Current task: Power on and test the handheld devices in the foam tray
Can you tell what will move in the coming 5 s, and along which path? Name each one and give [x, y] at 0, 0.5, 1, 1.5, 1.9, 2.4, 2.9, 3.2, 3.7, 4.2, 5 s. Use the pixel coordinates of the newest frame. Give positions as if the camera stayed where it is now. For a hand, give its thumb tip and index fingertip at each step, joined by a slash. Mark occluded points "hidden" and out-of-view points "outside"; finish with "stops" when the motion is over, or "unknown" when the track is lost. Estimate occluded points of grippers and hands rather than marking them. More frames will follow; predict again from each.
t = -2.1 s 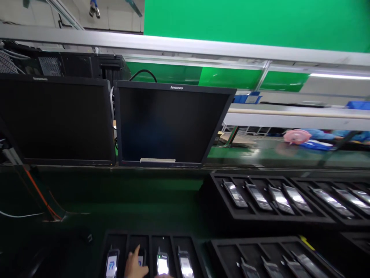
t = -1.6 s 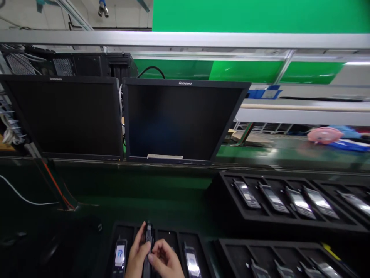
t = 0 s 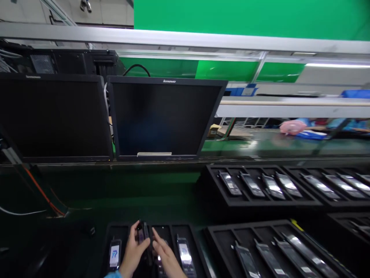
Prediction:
black handheld device with antenna: [145, 243] [142, 262] stops
black handheld device with antenna: [164, 253] [164, 253] [177, 251] [198, 248] [197, 246] [201, 247] [206, 249] [209, 249] [182, 247] [170, 264] [170, 264]
black handheld device with antenna: [185, 256] [185, 256] [185, 256] [185, 256] [185, 256] [185, 256] [185, 256] [185, 256] [185, 256] [186, 261] [194, 246]
left hand: [146, 238]/[138, 223] [161, 260]/[160, 242] unknown

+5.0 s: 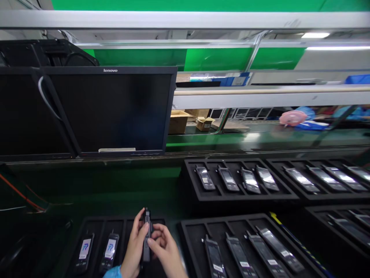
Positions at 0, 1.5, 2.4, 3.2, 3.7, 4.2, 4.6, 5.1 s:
black handheld device with antenna: [147, 236] hidden [167, 252] stops
black handheld device with white label: [215, 259] [215, 259] [215, 259] [211, 265] stops
black handheld device with white label: [239, 256] [239, 256] [239, 256] [235, 268] stops

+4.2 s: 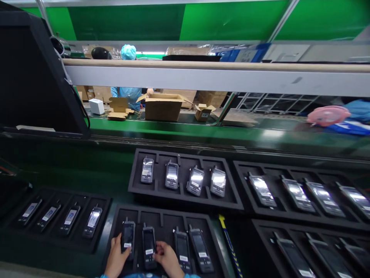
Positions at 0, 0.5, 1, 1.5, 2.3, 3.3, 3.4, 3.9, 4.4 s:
left hand: [127, 246]/[121, 234] [127, 245]/[122, 233] [127, 245]/[122, 233] [126, 244]/[121, 232] [128, 226]/[124, 219] [128, 233]/[122, 225] [127, 234]/[122, 225] [161, 244]/[154, 231] [181, 267]/[172, 243]

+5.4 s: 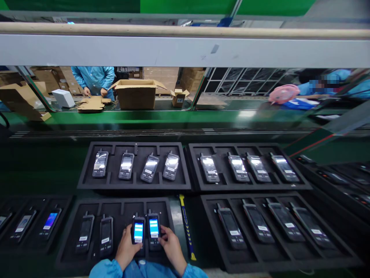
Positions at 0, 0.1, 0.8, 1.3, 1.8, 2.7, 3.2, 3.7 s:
left hand: [137, 245]/[133, 225] [137, 245]/[133, 225] [138, 245]/[133, 226] [135, 223]/[134, 216] [139, 224]/[135, 217] [138, 232]/[134, 217] [79, 231]/[73, 228] [69, 233]/[72, 236]
right hand: [161, 240]/[159, 226] [161, 240]/[158, 226] [162, 241]/[158, 226] [157, 221]/[155, 212] [160, 224]/[155, 212] [158, 226]/[155, 211] [176, 233]/[174, 223] [145, 231]/[146, 231]

